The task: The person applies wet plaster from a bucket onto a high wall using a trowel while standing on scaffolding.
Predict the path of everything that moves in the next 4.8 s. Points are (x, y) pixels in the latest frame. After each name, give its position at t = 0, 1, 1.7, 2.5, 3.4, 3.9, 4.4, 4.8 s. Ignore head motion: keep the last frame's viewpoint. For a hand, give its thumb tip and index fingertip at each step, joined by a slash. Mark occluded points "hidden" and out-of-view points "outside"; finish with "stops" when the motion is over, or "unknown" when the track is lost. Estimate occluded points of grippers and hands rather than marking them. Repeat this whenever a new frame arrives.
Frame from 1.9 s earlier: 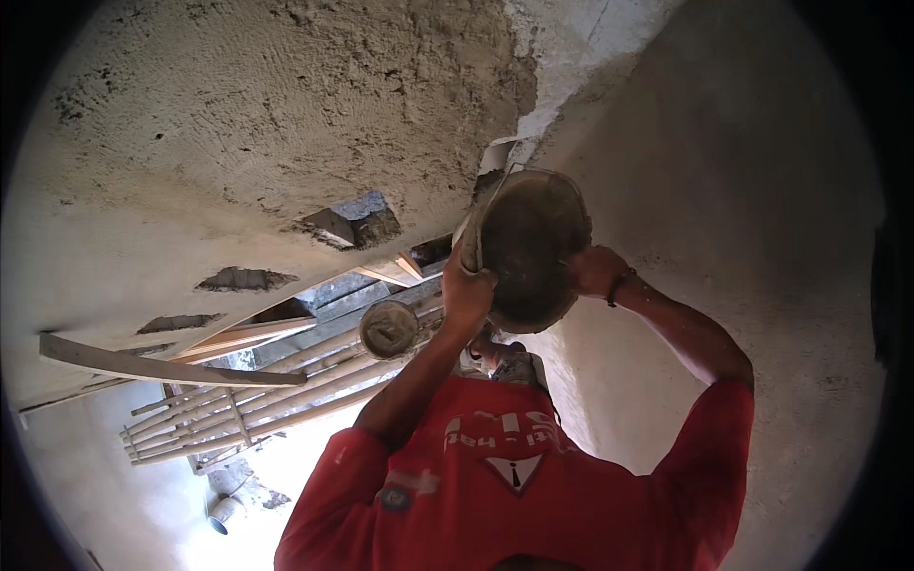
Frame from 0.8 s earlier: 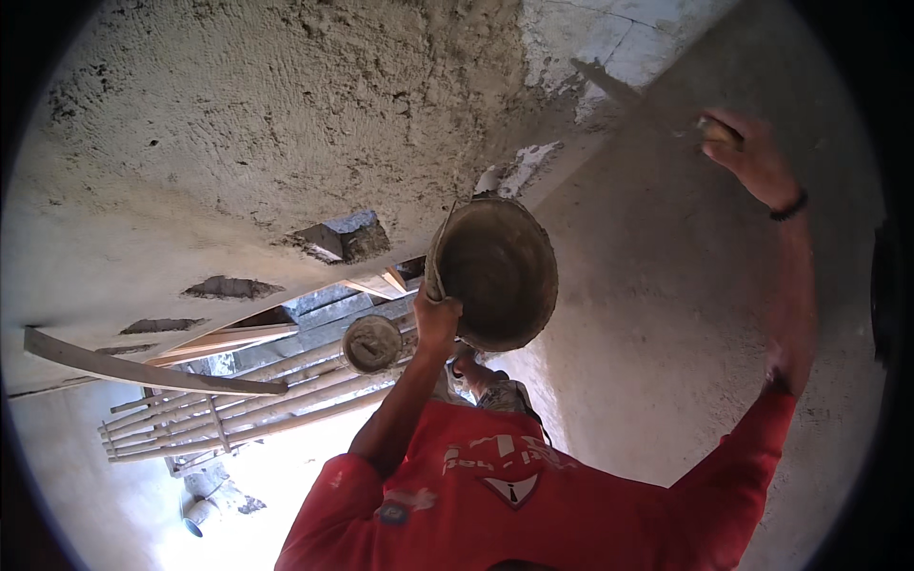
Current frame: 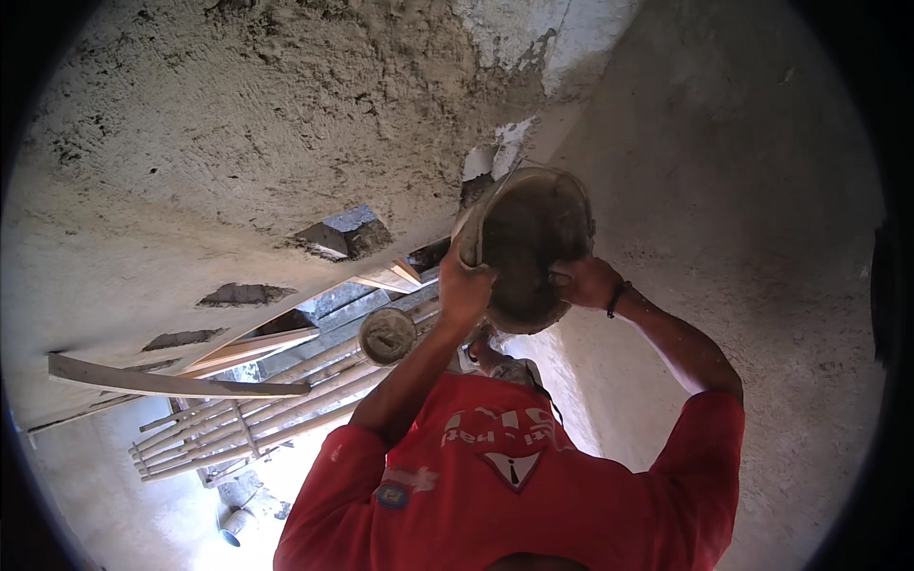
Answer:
plaster-coated bucket: (528, 250) (486, 244) (524, 236) (517, 231) (522, 233) (543, 238) (514, 224) (484, 231)
wooden-handled trowel: (544, 274) (541, 187) (566, 220) (560, 231) (607, 210) (552, 261) (559, 218) (570, 171)
left hand: (487, 269)/(481, 229) (447, 283)/(437, 255) (479, 263)/(473, 220) (469, 261)/(462, 221) (476, 258)/(470, 222) (496, 253)/(493, 208) (455, 253)/(450, 214) (427, 276)/(419, 237)
right hand: (560, 291)/(556, 273) (631, 167)/(613, 132) (596, 235)/(593, 226) (609, 256)/(605, 227) (655, 218)/(653, 201) (574, 281)/(569, 261) (620, 249)/(617, 216) (668, 146)/(645, 105)

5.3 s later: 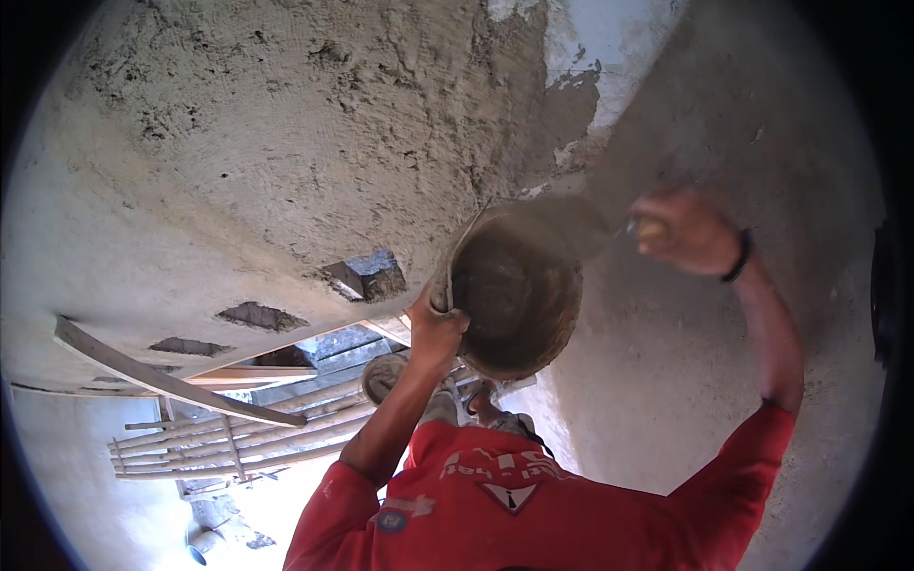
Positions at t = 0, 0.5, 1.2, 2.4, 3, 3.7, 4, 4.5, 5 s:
plaster-coated bucket: (508, 291) (554, 301) (532, 283) (557, 284) (535, 276) (509, 281) (521, 279) (551, 305) (535, 279)
wooden-handled trowel: (587, 226) (566, 322) (578, 284) (583, 294) (579, 267) (680, 36) (611, 255) (556, 325) (572, 281)
left hand: (460, 317)/(457, 283) (515, 313)/(513, 265) (482, 301)/(481, 268) (517, 297)/(516, 248) (480, 293)/(478, 249) (457, 305)/(456, 271) (469, 295)/(471, 257) (501, 308)/(503, 257) (470, 296)/(466, 243)
right hand: (643, 243)/(638, 218) (578, 337)/(574, 321) (630, 305)/(627, 277) (600, 314)/(597, 302) (629, 301)/(626, 270) (735, 93)/(731, 65) (662, 263)/(660, 244) (576, 339)/(572, 318) (628, 311)/(629, 276)

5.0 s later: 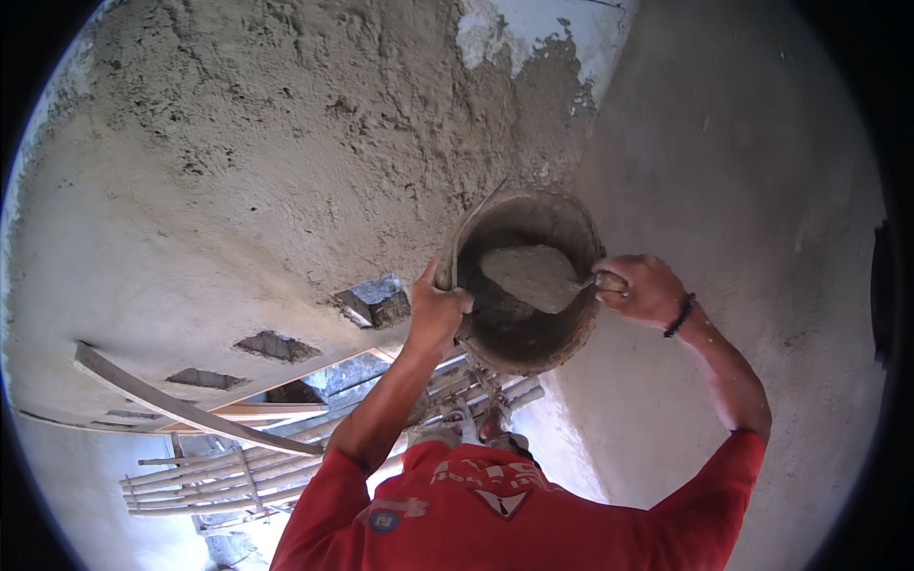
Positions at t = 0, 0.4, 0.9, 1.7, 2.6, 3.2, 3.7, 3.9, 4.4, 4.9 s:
plaster-coated bucket: (524, 281) (488, 280) (486, 280) (502, 256) (464, 255) (504, 251) (503, 244) (478, 239) (416, 261) (418, 266)
wooden-handled trowel: (556, 280) (589, 233) (632, 116) (505, 264) outside (550, 216) (502, 265) (491, 250) (480, 176) outside
left hand: (470, 300)/(464, 257) (438, 312)/(426, 265) (439, 308)/(430, 273) (453, 283)/(439, 242) (416, 298)/(402, 261) (457, 273)/(445, 228) (457, 276)/(443, 227) (429, 280)/(412, 233) (369, 309)/(350, 269) (376, 313)/(358, 281)
right hand: (608, 299)/(604, 269) (673, 211)/(652, 168) (647, 141)/(636, 113) (556, 282)/(544, 257) (626, 3)/outside (589, 227)/(583, 214) (544, 280)/(534, 254) (550, 263)/(540, 236) (610, 146)/(576, 97) outside

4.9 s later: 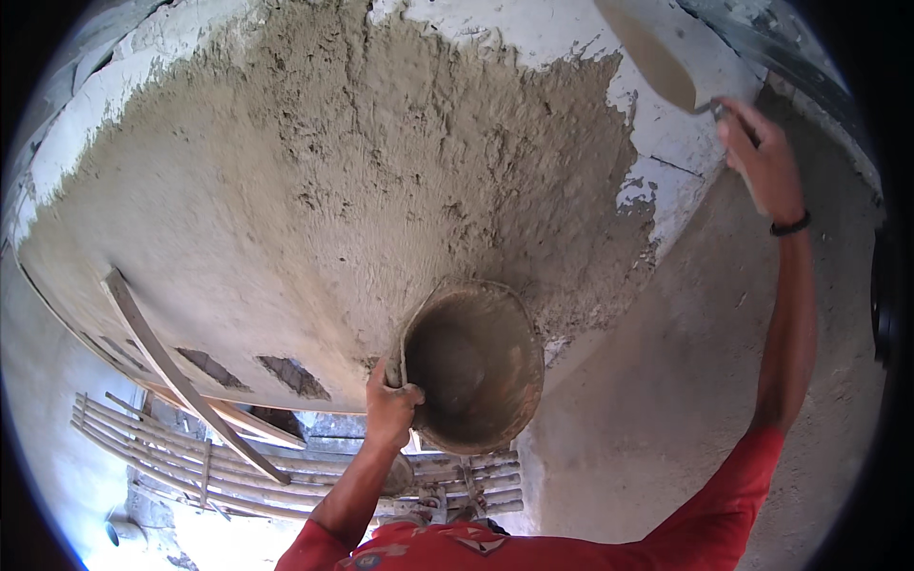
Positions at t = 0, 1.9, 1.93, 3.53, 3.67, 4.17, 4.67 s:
plaster-coated bucket: (470, 367) (424, 376) (424, 373) (489, 363) (487, 370) (519, 409) (574, 401)
wooden-handled trowel: (673, 79) (518, 313) (518, 305) (481, 366) (482, 397) (531, 410) (591, 410)
left hand: (420, 392)/(414, 360) (375, 415)/(361, 371) (373, 416)/(359, 372) (437, 409)/(429, 367) (435, 406)/(430, 368) (473, 430)/(469, 387) (532, 427)/(541, 379)
right hand: (719, 135)/(713, 114) (644, 321)/(630, 259) (655, 314)/(635, 245) (501, 420)/(495, 399) (526, 425)/(516, 407) (568, 442)/(564, 427) (610, 437)/(607, 423)

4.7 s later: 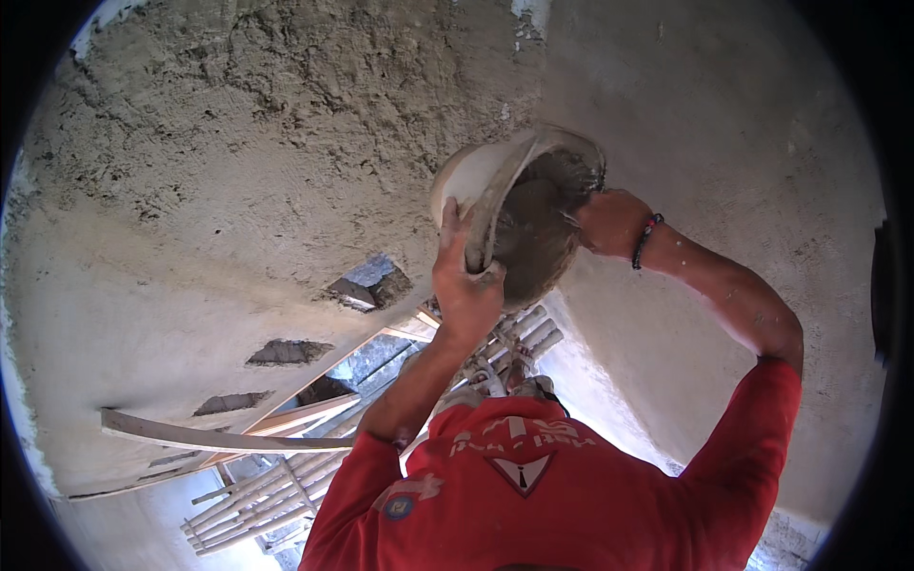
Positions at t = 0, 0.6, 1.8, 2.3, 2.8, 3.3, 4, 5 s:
plaster-coated bucket: (521, 214) (542, 212) (511, 201) (522, 210) (519, 192) (517, 210) (526, 230) (516, 234)
wooden-handled trowel: (554, 214) (541, 241) (669, 35) (558, 247) (516, 218) (532, 228) (548, 209) (563, 204)
left hand: (494, 265)/(469, 209) (497, 253)/(474, 205) (478, 244)/(457, 214) (491, 264)/(462, 226) (469, 249)/(453, 211) (470, 249)/(456, 208) (484, 262)/(473, 225) (486, 271)/(457, 231)
right hand: (590, 234)/(580, 220) (586, 276)/(580, 248) (677, 58)/(671, 31) (581, 274)/(573, 268) (554, 252)/(540, 233) (592, 243)/(573, 234) (580, 243)/(568, 227) (614, 246)/(595, 216)

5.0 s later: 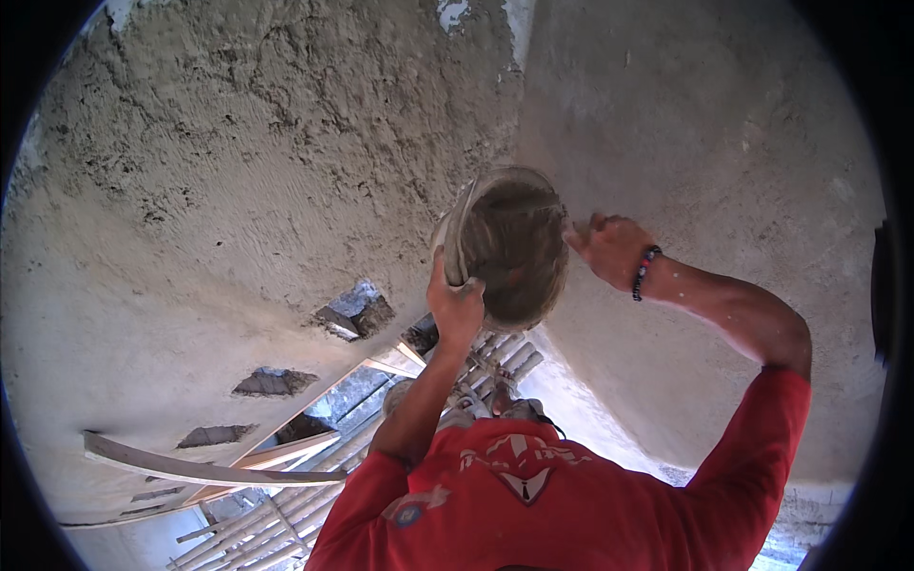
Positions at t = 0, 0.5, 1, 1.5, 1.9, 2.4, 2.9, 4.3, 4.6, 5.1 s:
plaster-coated bucket: (503, 248) (523, 253) (529, 252) (530, 248) (519, 249) (497, 245) (485, 257) (518, 273) (523, 284) (526, 287)
wooden-handled trowel: (546, 217) (553, 240) (541, 277) (549, 252) (522, 295) (501, 274) (611, 199) (564, 281) (534, 316) (542, 303)
left hand: (477, 284)/(447, 249) (505, 293)/(472, 254) (507, 299)/(478, 254) (498, 286)/(479, 232) (495, 288)/(481, 241) (467, 282)/(441, 256) (451, 294)/(429, 263) (480, 317)/(459, 284) (480, 317)/(472, 282) (485, 319)/(469, 274)
right hand: (594, 250)/(574, 226) (579, 269)/(569, 249) (585, 287)/(573, 276) (579, 260)/(579, 259) (541, 296)/(536, 296) (530, 304)/(514, 300) (612, 238)/(599, 217) (576, 305)/(570, 283) (573, 326)/(562, 313) (584, 312)/(566, 296)

